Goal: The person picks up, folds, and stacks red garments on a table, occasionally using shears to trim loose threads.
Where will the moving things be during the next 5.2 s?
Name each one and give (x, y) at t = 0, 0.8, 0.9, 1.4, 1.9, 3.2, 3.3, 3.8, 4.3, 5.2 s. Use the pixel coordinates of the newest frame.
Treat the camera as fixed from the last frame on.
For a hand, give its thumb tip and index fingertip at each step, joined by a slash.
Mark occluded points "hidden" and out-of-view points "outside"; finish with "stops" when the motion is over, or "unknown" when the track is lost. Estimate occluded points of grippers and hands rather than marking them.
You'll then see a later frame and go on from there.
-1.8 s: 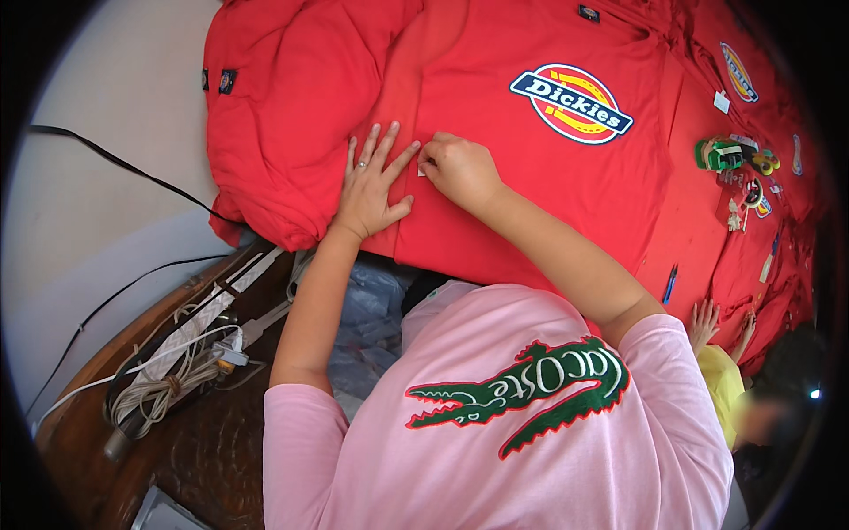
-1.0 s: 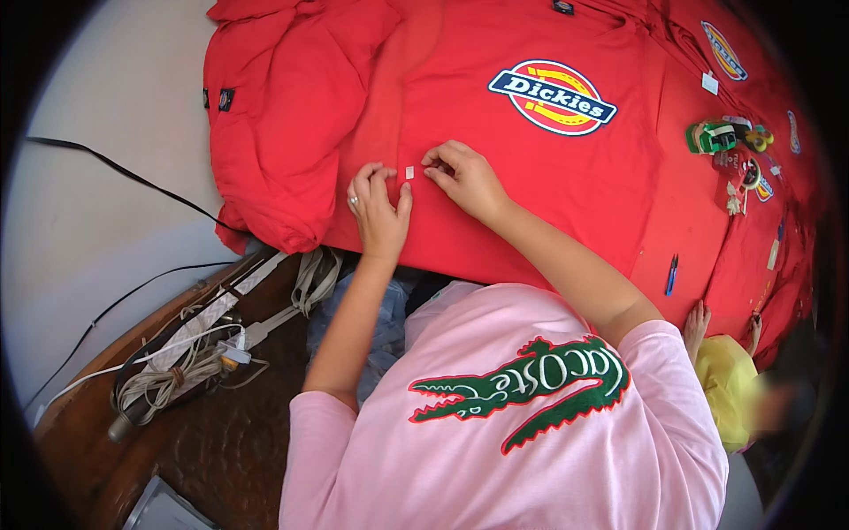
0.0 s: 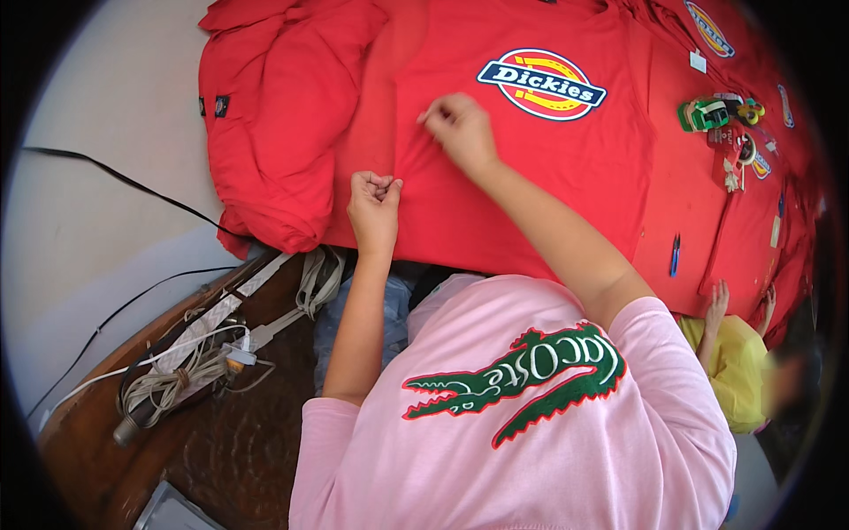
red Dickies tank top: (524, 139) (513, 143) (514, 143) (526, 142) (526, 142) (526, 142) (526, 142) (523, 150) (524, 148) (527, 170)
small white sticker: (422, 119) (444, 115) (447, 114) (461, 112) hidden (346, 288) (338, 292) (367, 276) (407, 255) (567, 78)
left hand: (397, 177)/(384, 180) (400, 237)/(398, 250) (400, 238)/(398, 250) (463, 224)/(446, 184) (489, 172)/(470, 128) (389, 212)/(363, 183) (379, 219)/(352, 193) (370, 215)/(363, 212) (510, 183)/(511, 173) (623, 131)/(630, 115)
right hand: (432, 114)/(437, 114) (369, 78)/(364, 68) (369, 75)/(366, 65) (472, 112)/(472, 112) (483, 194)/(484, 182) (591, 272)/(624, 255) (590, 285)/(618, 267) (597, 285)/(594, 283) (586, 296)/(590, 294) (584, 306)/(577, 307)

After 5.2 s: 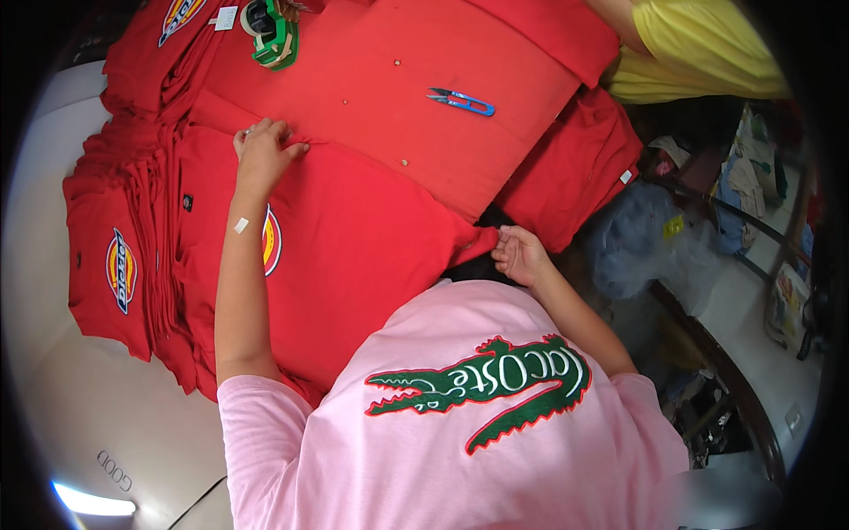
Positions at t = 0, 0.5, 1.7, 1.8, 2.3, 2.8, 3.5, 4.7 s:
red Dickies tank top: (332, 252) (334, 243) (303, 250) (303, 250) (303, 250) (343, 263) (340, 264) (315, 255)
small white sticker: (241, 225) (210, 222) (390, 336) (387, 360) (385, 389) (371, 388) (349, 386) hidden
left hand: (301, 145)/(283, 137) (292, 148)/(287, 143) (393, 256)/(347, 236) (362, 291)/(321, 290) (332, 347)/(330, 351) (367, 363)/(365, 368) (321, 321)/(298, 318) (195, 268)/(207, 250)
right hand: (505, 225)/(501, 235) (509, 232)/(509, 230) (460, 178)/(446, 150) (405, 191)/(379, 158) (436, 186)/(427, 155) (502, 209)/(496, 191) (404, 149)/(400, 131) (233, 117)/(244, 122)

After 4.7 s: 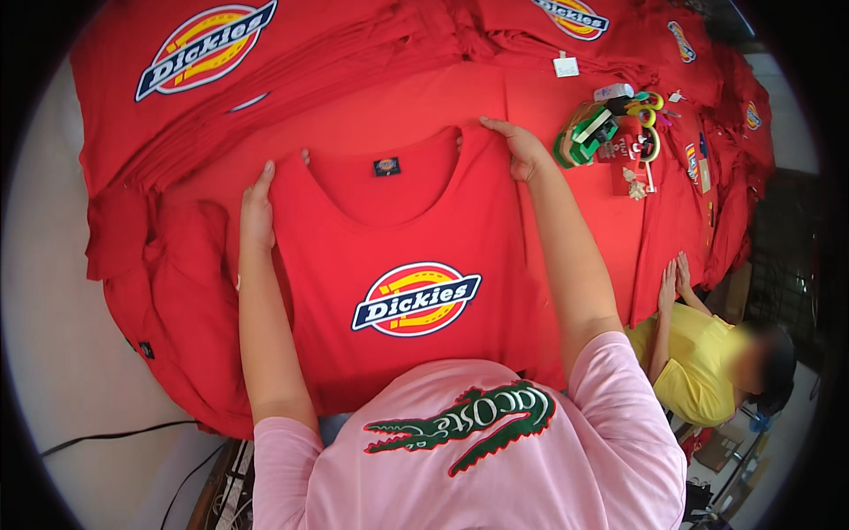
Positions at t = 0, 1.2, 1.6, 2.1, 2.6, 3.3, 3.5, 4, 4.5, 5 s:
red Dickies tank top: (411, 291) (410, 302) (417, 315) (417, 318) (417, 318) (402, 303) (413, 313) (573, 477) (493, 313) outside
small white sticker: hidden (247, 394) (284, 399) (311, 353) (311, 353) (313, 415) (278, 421) (248, 440) (193, 474) (196, 62)
left hand: (268, 161)/(293, 159) (299, 331)/(286, 327) (313, 310)/(288, 293) (347, 252)/(320, 217) (348, 251)/(316, 215) (315, 342)/(295, 342) (284, 338)/(259, 327) outside (100, 309)/(101, 267) unknown
right hand: (483, 117)/(470, 125) (528, 277)/(545, 263) (523, 257)/(537, 235) (458, 228)/(471, 188) (458, 232)/(474, 189) (517, 295)/(524, 292) (545, 282)/(546, 271) (708, 393)/(711, 396) (723, 186)/(719, 169) (711, 26)/(702, 13)

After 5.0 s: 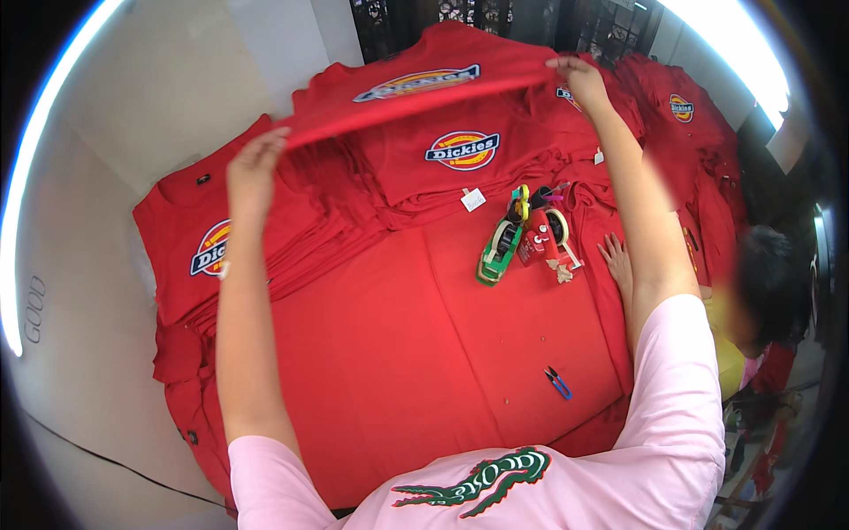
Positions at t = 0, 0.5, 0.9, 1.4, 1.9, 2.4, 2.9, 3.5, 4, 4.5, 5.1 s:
red Dickies tank top: (422, 86) (455, 158) stops
bundle of red shirts: (199, 417) (199, 417) (199, 417) (227, 446) (261, 495) (412, 522) (393, 414) (386, 422) (396, 437) (398, 456) (398, 456)
red tank top with white tag: hidden hidden hidden hidden hidden hidden hidden hidden hidden (365, 438) (383, 439)
small white sticker: (224, 270) (325, 432) (291, 515) (250, 478) outside (256, 524) (292, 497) (308, 494) outside (264, 497) (313, 529)
left hand: (281, 139)/(285, 129) (353, 358)/(355, 349) (269, 467)/(245, 459) (243, 456)/(222, 447) (213, 481)/(190, 450) outside (336, 444)/(318, 414) (343, 440)/(347, 418) (350, 518)/(342, 513) (249, 413)/(249, 411) (324, 458)/(308, 449)
right hand: (560, 69)/(548, 63) (554, 329)/(548, 325) (540, 387)/(533, 380) (548, 453)/(543, 449) (547, 469)/(543, 457) (509, 411)/(512, 366) (511, 379)/(512, 362) (445, 462)/(438, 431) (476, 500)/(469, 492) (464, 341)/(460, 323) (477, 422)/(480, 408)

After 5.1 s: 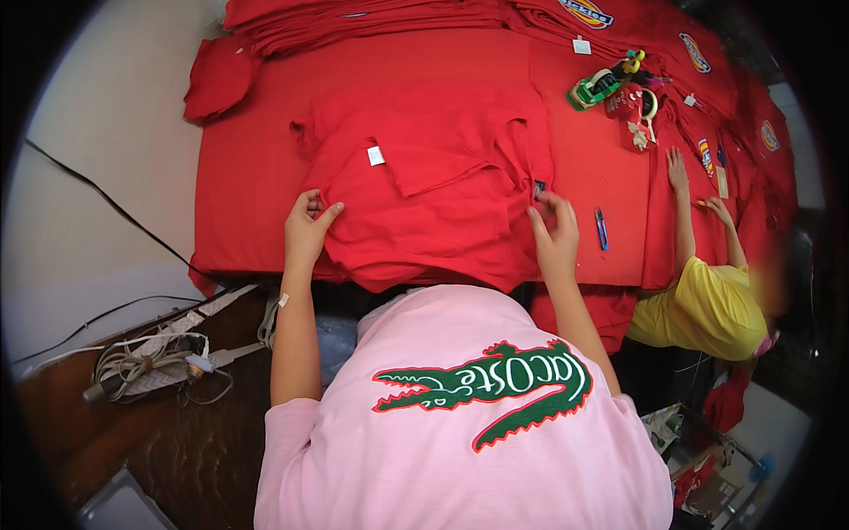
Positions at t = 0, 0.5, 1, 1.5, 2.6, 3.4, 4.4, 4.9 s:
red tank top with white tag: (424, 192) (428, 106) outside (540, 39) (438, 194) (472, 395) (692, 76) (435, 161)
small white sticker: (283, 301) (246, 243) (82, 168) (108, 101) hidden hidden hidden (243, 307)
left hand: (338, 204)/(321, 193) (287, 159)/(288, 142) unknown
right hand: (532, 211)/(541, 197) (560, 57)/(551, 45) unknown

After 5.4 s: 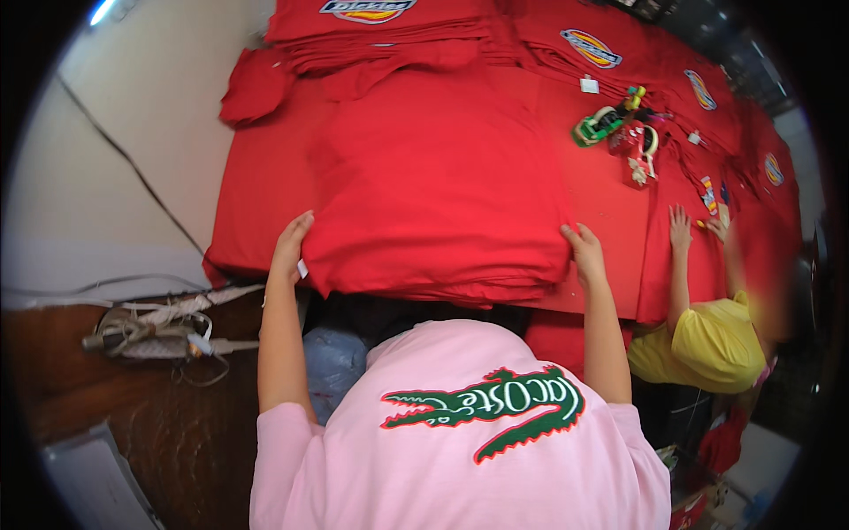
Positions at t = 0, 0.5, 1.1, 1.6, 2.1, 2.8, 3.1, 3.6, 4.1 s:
bundle of red shirts: (458, 285) (458, 285) (458, 285) (451, 201) (450, 189) (441, 186) (505, 79) (521, 300) (447, 184)
red tank top with white tag: (435, 185) (443, 195) (434, 184) (449, 180) (449, 176) hidden hidden hidden hidden
small white sticker: hidden hidden (287, 189) (332, 181) (322, 167) (204, 273) (167, 365) (184, 474) (340, 256)
left hand: (310, 219)/(317, 215) (318, 170)/(323, 180) (332, 121)/(329, 125) (405, 152)/(395, 118) (379, 174)/(377, 139) (302, 187)/(311, 149) (259, 158)/(253, 95) (333, 361)/(352, 320) (403, 198)/(394, 160)
right hand: (568, 230)/(565, 225) (568, 192)/(574, 192) (553, 126)/(563, 134) (532, 148)/(541, 158) (491, 164)/(497, 128) (558, 132)/(550, 100) (661, 123)/(661, 81) (664, 289)/(652, 244) (548, 189)/(559, 161)

